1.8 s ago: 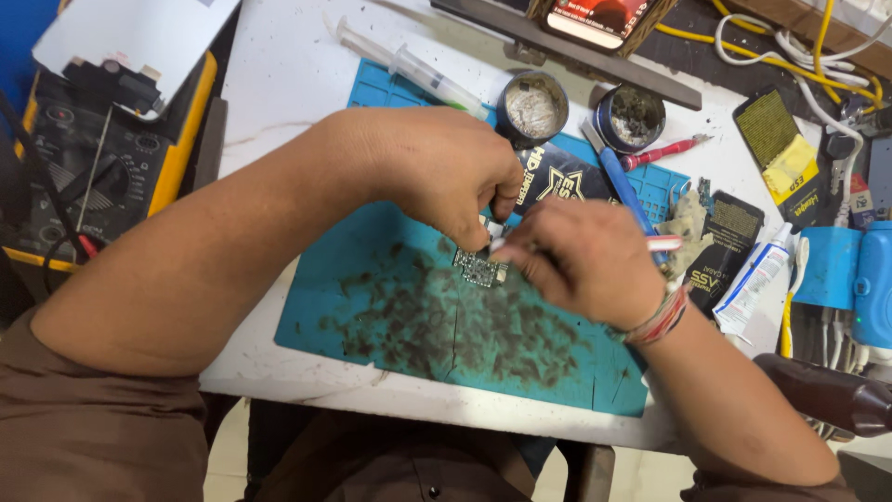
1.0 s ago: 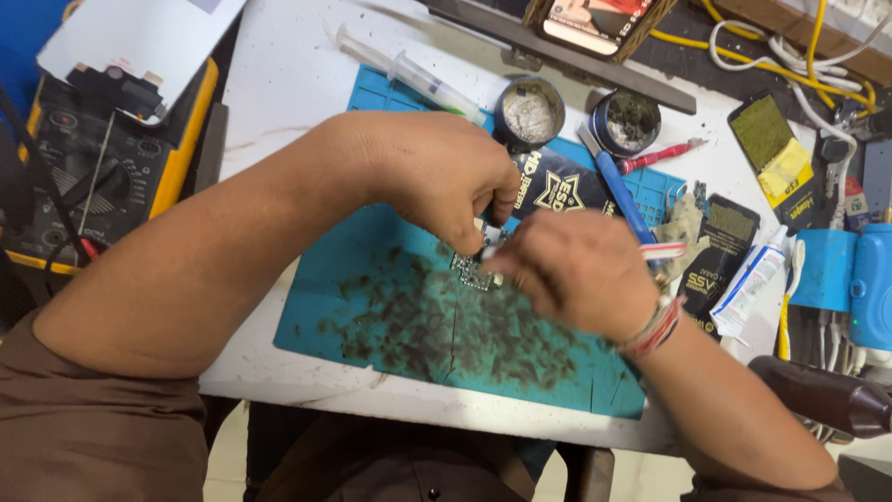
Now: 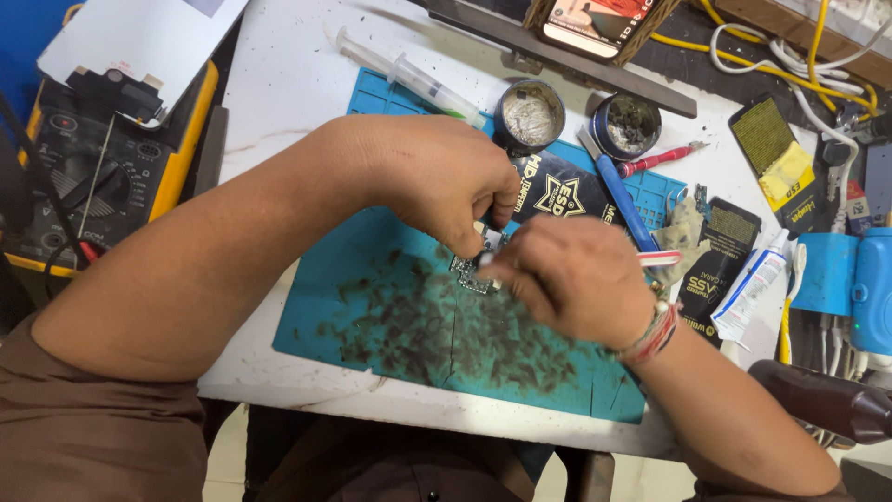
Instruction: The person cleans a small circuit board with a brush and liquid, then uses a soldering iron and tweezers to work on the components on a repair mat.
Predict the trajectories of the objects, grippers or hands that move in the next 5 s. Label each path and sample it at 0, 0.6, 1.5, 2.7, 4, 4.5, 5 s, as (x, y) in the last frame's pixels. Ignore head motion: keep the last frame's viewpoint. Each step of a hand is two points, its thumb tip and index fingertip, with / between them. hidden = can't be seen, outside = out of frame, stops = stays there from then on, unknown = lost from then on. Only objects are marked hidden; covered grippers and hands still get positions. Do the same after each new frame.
white and red toothbrush: (580, 259) (581, 259) (580, 264) (597, 277) (600, 244) (592, 252) (579, 264)
left hand: (459, 246)/(491, 220) (459, 245)/(491, 220) (460, 243)/(491, 217) (470, 225)/(483, 224) (456, 259)/(480, 217) (464, 248)/(475, 219) (462, 246)/(476, 222)
right hand: (488, 278)/(508, 266) (491, 274)/(512, 264) (492, 280)/(512, 269) (469, 295)/(522, 236) (504, 266)/(534, 232) (531, 267)/(519, 246) (518, 278)/(505, 267)

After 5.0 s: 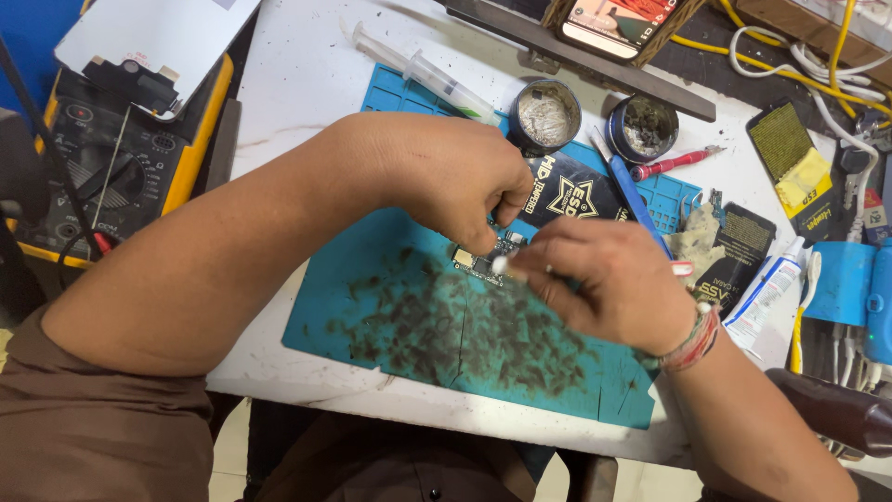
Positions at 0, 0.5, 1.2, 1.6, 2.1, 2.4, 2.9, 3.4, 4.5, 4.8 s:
white and red toothbrush: (592, 266) (604, 252) (598, 259) (584, 270) (593, 264) (591, 266) (589, 266) (591, 266) (617, 269) (617, 273)
right hand: (530, 279)/(516, 268) (525, 257)/(530, 249) (518, 265)/(524, 256) (510, 279)/(512, 267) (520, 272)/(520, 261) (519, 274)/(518, 262) (518, 271)/(517, 259) (517, 267)/(518, 259) (525, 275)/(531, 263) (524, 278)/(533, 268)

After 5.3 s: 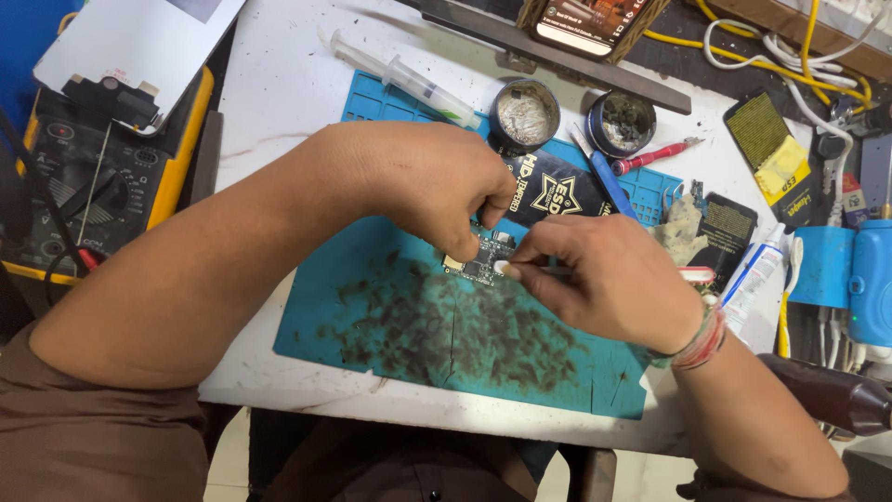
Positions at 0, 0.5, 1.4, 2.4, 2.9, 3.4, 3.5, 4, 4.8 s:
white and red toothbrush: (604, 271) (597, 271) (603, 261) (585, 277) (576, 280) (571, 285) (589, 263) (583, 270) (571, 275)
right hand: (514, 280)/(517, 268) (510, 277)/(519, 263) (510, 254)/(525, 247) (509, 287)/(510, 276) (506, 293)/(505, 282) (509, 308)/(503, 297) (513, 289)/(513, 278) (519, 294)/(512, 280) (508, 296)/(502, 281)

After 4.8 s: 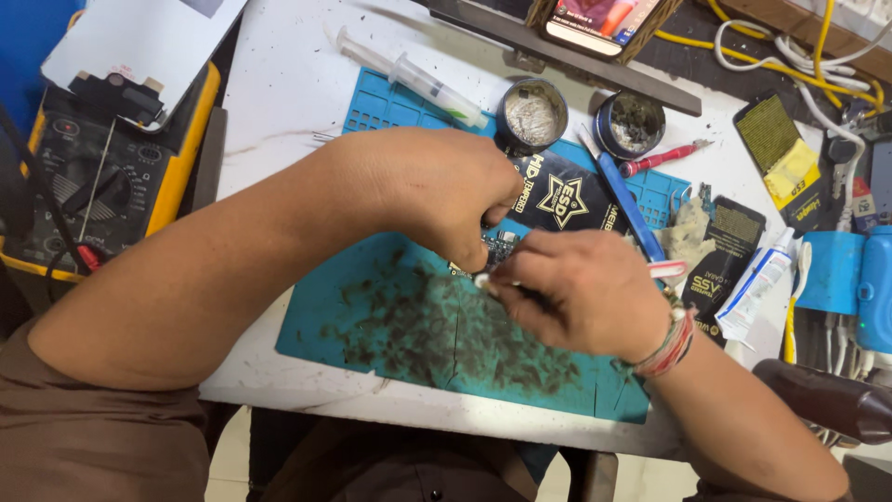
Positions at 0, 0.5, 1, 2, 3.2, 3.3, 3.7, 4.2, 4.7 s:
white and red toothbrush: (580, 275) (571, 274) (586, 276) (578, 272) (576, 282) (590, 259) (573, 282) (582, 269) (589, 255)
right hand: (516, 294)/(510, 279) (496, 281)/(501, 268) (500, 281)/(507, 271) (495, 267)/(504, 259) (493, 282)/(497, 269) (501, 263)/(504, 251) (499, 282)/(502, 272) (500, 280)/(500, 268) (502, 265)/(510, 261)

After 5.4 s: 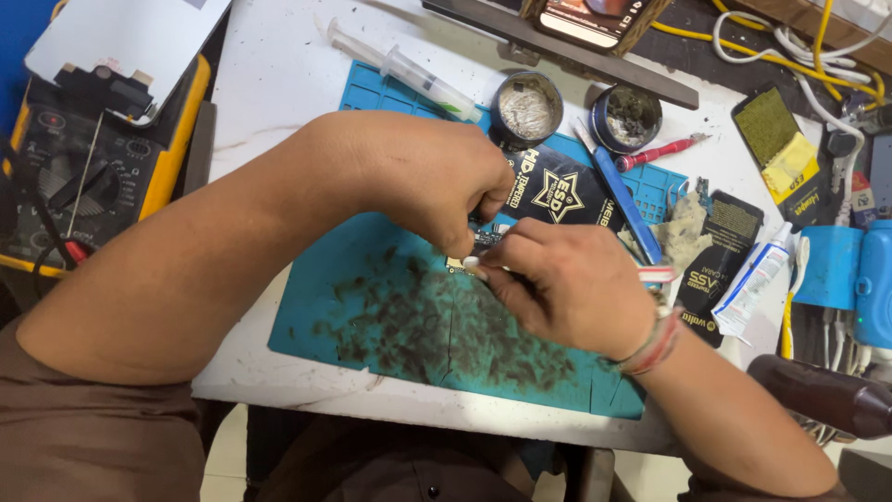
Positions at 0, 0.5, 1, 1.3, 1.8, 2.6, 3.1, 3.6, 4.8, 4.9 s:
white and red toothbrush: (569, 268) (565, 274) (591, 273) (581, 273) (573, 266) (566, 272) (574, 266) (590, 255) (598, 250) (583, 248)
right hand: (493, 283)/(496, 271) (488, 279)/(496, 265) (496, 275)/(506, 265) (493, 270)/(506, 260) (488, 260)/(498, 250) (488, 272)/(495, 263) (489, 272)/(501, 264) (502, 271)/(516, 265) (502, 241)/(523, 235) (498, 240)/(516, 231)

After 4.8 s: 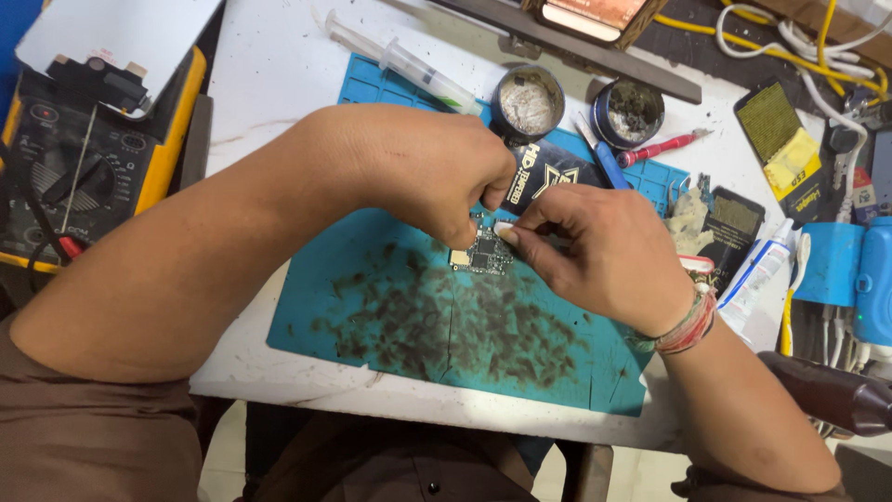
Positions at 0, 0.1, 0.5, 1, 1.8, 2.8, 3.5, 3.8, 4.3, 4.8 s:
small circuit board: (482, 247) (482, 248) (482, 248) (483, 249) (484, 253) (483, 248) (485, 244) (488, 250) (482, 237) (478, 227)
white and red toothbrush: (604, 248) (588, 246) (609, 248) (618, 248) (618, 261) (609, 261) (604, 275) (645, 239) (622, 226) (599, 224)
left hand: (456, 240)/(477, 203) (456, 241)/(476, 205) (458, 240)/(478, 201) (458, 242)/(471, 206) (460, 241)/(471, 208) (467, 240)/(475, 204) (470, 233)/(477, 204) (483, 238)/(479, 204) (385, 454)/(388, 440) (280, 362)/(253, 317)
right hand: (507, 238)/(528, 233) (503, 237)/(521, 228) (509, 240)/(533, 236) (515, 245)/(539, 240) (521, 267)/(541, 259) (510, 265)/(527, 255) (505, 286)/(524, 279) (557, 245)/(570, 231) (492, 271)/(510, 228) (477, 262)/(506, 211)

